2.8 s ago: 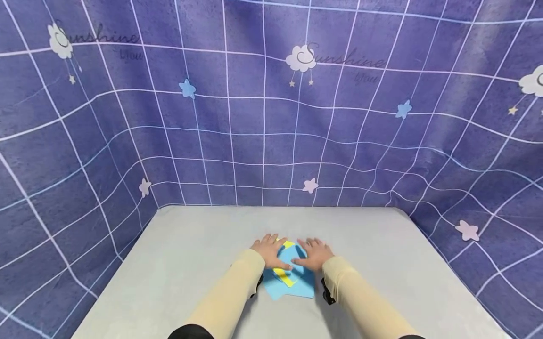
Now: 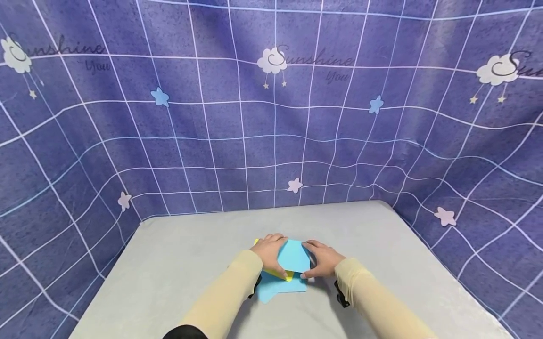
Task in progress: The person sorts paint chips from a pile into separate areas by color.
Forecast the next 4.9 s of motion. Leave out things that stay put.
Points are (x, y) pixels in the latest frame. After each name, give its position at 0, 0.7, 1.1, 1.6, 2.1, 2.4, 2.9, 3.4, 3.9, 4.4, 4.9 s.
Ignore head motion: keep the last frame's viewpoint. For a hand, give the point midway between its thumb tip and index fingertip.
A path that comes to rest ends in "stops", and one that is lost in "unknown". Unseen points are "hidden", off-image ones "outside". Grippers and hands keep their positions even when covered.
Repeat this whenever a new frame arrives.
blue square paint chip: (294, 256) (308, 257) (327, 258) (340, 259) (346, 260) (346, 259) (344, 260) (328, 263) stops
yellow square paint chip: (280, 273) (280, 273) (280, 273) (280, 273) (280, 273) (280, 273) (280, 273) (280, 273) (280, 273) (281, 262) (277, 263)
left hand: (283, 257) (293, 256) (305, 257) (316, 261) (322, 264) (322, 265) (316, 263) (296, 260) (284, 260) (276, 262) (275, 265)
right hand: (297, 259) (308, 259) (320, 260) (331, 264) (337, 267) (337, 269) (336, 269) (323, 266) (303, 262) (283, 260) (275, 265)

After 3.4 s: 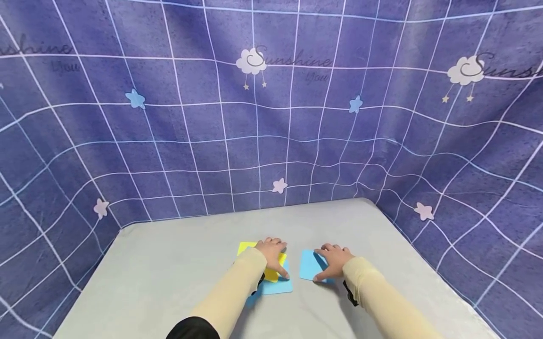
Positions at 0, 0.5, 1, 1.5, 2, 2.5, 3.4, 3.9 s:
yellow square paint chip: (273, 266) (273, 266) (265, 264) (261, 266) (262, 265) (263, 267) (266, 265) (264, 262)
left hand: (282, 260) (270, 261) (262, 264) stops
right hand: (309, 265) (289, 262) (269, 261) (261, 266) stops

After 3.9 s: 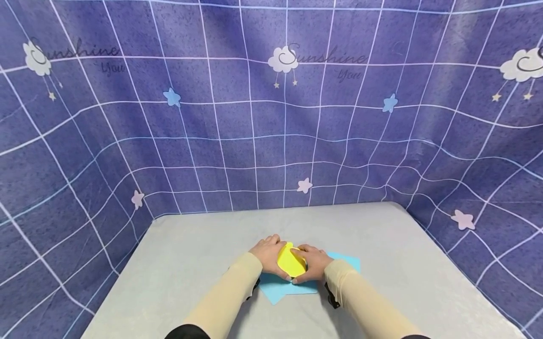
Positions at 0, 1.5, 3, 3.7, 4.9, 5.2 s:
yellow square paint chip: (290, 261) (258, 264) (227, 274) (218, 280) (208, 287) (208, 287)
left hand: (284, 262) (249, 264) (217, 277) (211, 283) (253, 265) (263, 264)
right hand: (286, 265) (256, 266) (228, 276) (221, 281) (264, 261) (272, 263)

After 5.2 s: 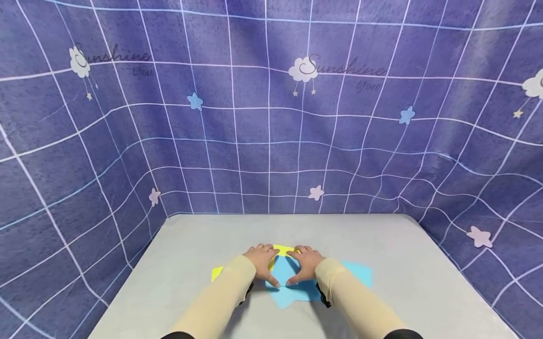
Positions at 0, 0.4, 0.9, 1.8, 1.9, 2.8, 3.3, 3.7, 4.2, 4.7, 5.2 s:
blue square paint chip: (285, 270) (292, 273) (295, 272) (294, 270) (294, 270) (300, 268) (310, 269) (319, 272) (335, 278) (353, 283) (364, 285)
left hand: (274, 268) (285, 271) (288, 273) (287, 270) (287, 269) (289, 267) (296, 268) (303, 270) (314, 273) (328, 277) (335, 280)
right hand: (281, 267) (289, 272) (290, 272) (289, 271) (289, 271) (299, 266) (307, 268) (314, 271) (326, 275) (339, 280) (347, 285)

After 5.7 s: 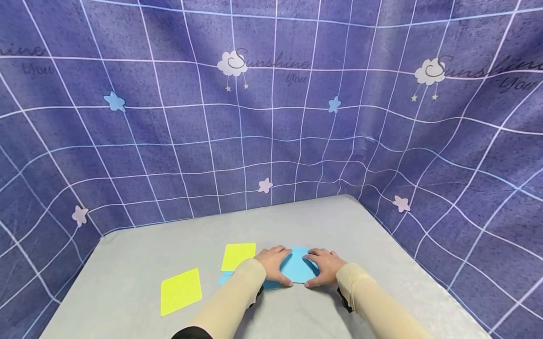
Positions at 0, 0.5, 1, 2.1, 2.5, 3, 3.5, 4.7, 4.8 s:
yellow square paint chip: (238, 256) (238, 256) (238, 256) (231, 259) (233, 262) (235, 261) (240, 262) (225, 265) (223, 265)
left hand: (286, 266) (268, 262) (244, 263) (237, 263) (237, 263) (239, 261) (244, 262) (229, 265) (226, 265)
right hand: (298, 270) (282, 266) (265, 265) (245, 270) (245, 272) (244, 268) (245, 265) (234, 265) (232, 265)

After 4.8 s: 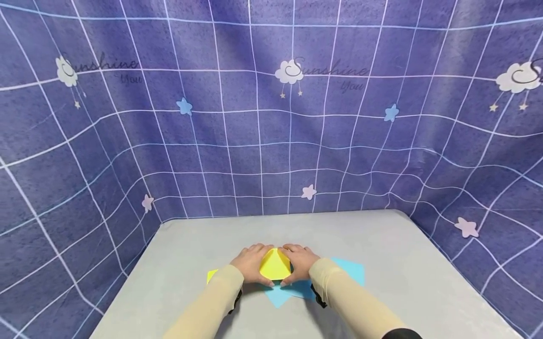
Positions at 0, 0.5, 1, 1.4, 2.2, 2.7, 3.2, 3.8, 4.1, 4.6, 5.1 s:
yellow square paint chip: (275, 265) (263, 271) (250, 274) (237, 276) (228, 282) stops
blue square paint chip: (300, 289) (300, 289) (300, 289) (300, 289) (300, 289) (300, 289) (292, 271) (303, 274) (301, 275) (293, 272) (293, 274)
left hand: (268, 266) (255, 270) (240, 274) (233, 275) (226, 284) (241, 271) (274, 274) (278, 273) (277, 271) (278, 273) (278, 266)
right hand: (273, 267) (261, 272) (246, 275) (239, 276) (233, 284) (255, 273) (280, 276) (281, 276) (280, 276) stops

